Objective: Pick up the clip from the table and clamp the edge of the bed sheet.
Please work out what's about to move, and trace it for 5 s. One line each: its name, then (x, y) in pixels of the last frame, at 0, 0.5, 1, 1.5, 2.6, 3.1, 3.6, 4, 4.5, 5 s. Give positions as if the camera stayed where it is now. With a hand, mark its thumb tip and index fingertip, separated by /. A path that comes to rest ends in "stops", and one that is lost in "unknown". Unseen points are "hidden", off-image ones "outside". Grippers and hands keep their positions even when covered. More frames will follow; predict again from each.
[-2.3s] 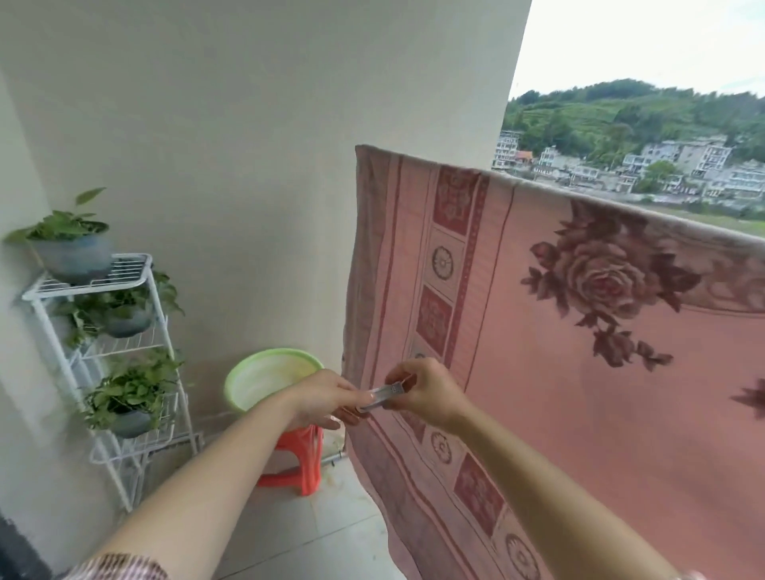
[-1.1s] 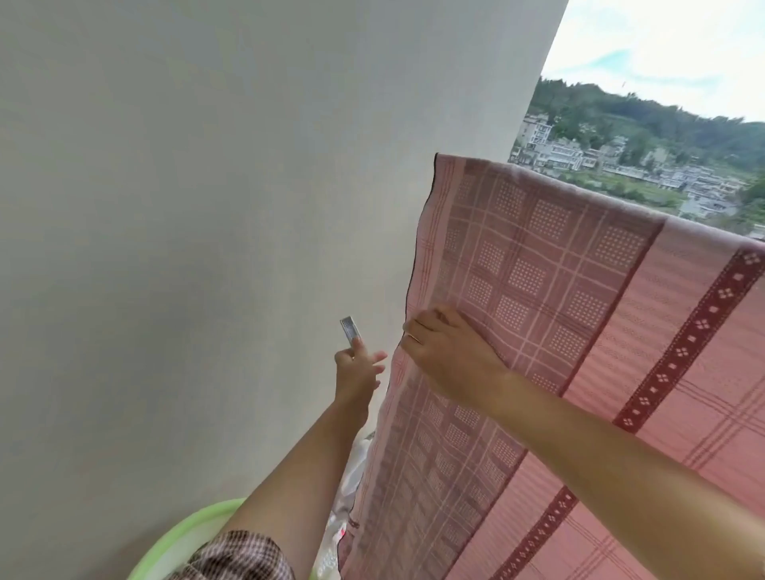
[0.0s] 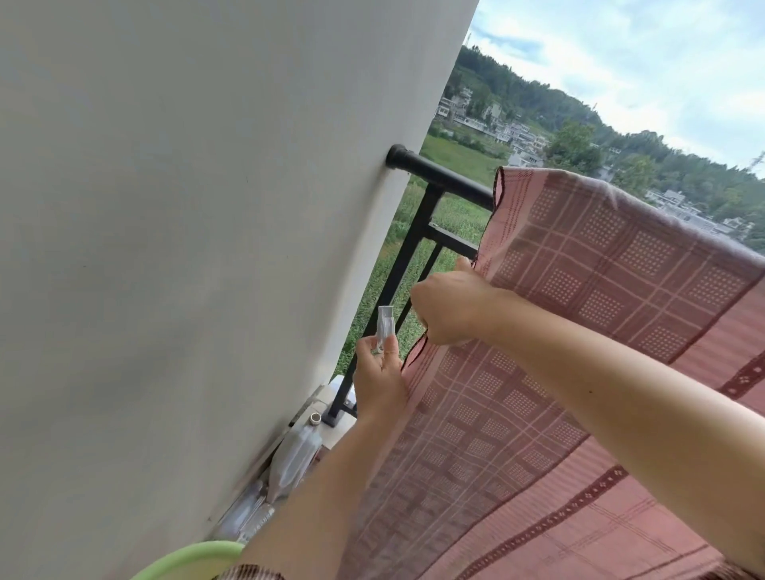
silver metal clip: (385, 325) (396, 340) (415, 347) (402, 337) hidden hidden hidden hidden hidden hidden
pink floral bed sheet: (562, 389) (548, 399) (562, 406) (607, 424) outside stops
left hand: (388, 333)/(384, 340) (390, 353)/(380, 351) (405, 349)/(401, 345) (401, 352)/(384, 319) outside outside unknown
right hand: (438, 315)/(436, 321) (435, 315)/(421, 320) (430, 310)/(428, 320) (438, 356)/(413, 339) outside outside unknown

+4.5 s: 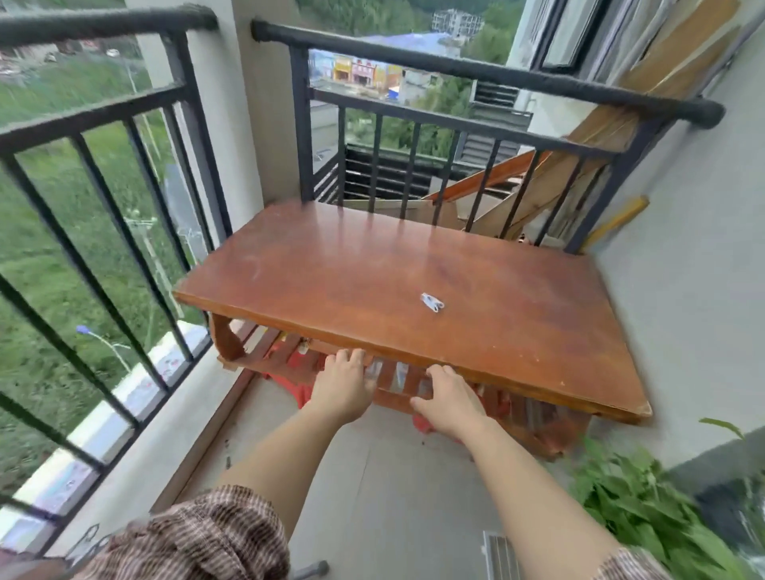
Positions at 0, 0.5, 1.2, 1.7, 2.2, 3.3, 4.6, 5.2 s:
silver metal clip: (432, 303) (432, 303) (429, 298) (382, 328) outside hidden hidden hidden
left hand: (369, 375)/(360, 358) (409, 329)/(399, 317) (413, 326)/(396, 311) (351, 360)/(331, 352) outside unknown
right hand: (412, 395)/(427, 374) (443, 319)/(451, 311) (429, 301)/(433, 300) (382, 336)/(387, 325) outside unknown

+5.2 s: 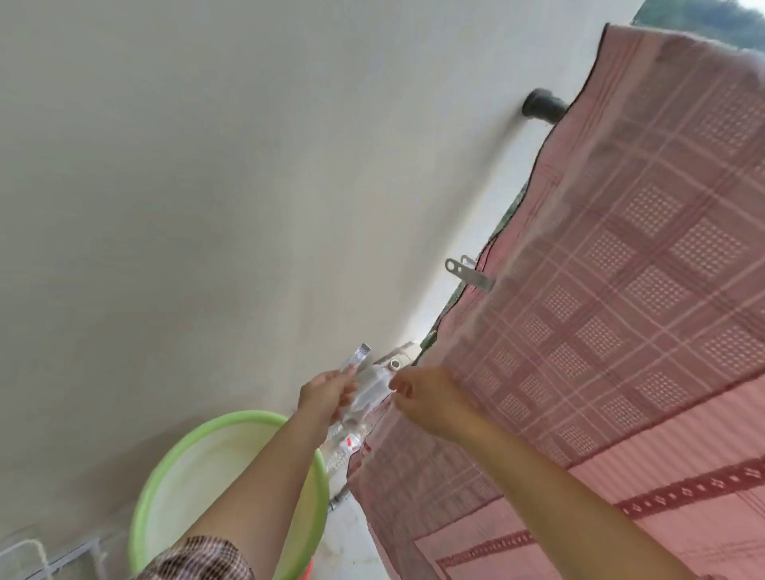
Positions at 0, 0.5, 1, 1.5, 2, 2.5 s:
silver metal clip: (356, 359) (383, 365) (392, 370) (385, 387) (388, 391) (389, 395)
pink floral bed sheet: (598, 335) (587, 366) (581, 374) (569, 385) (583, 388) (580, 384)
left hand: (358, 369)/(353, 378) (381, 365)/(379, 374) (389, 375)/(386, 379) (377, 397)/(376, 380) (388, 396)/(387, 384) (380, 400)/(382, 373)
right hand: (395, 389)/(390, 383) (409, 377)/(420, 348) (425, 359)/(420, 359) (419, 364)/(412, 368) (410, 379)/(407, 375) (416, 371)/(408, 369)

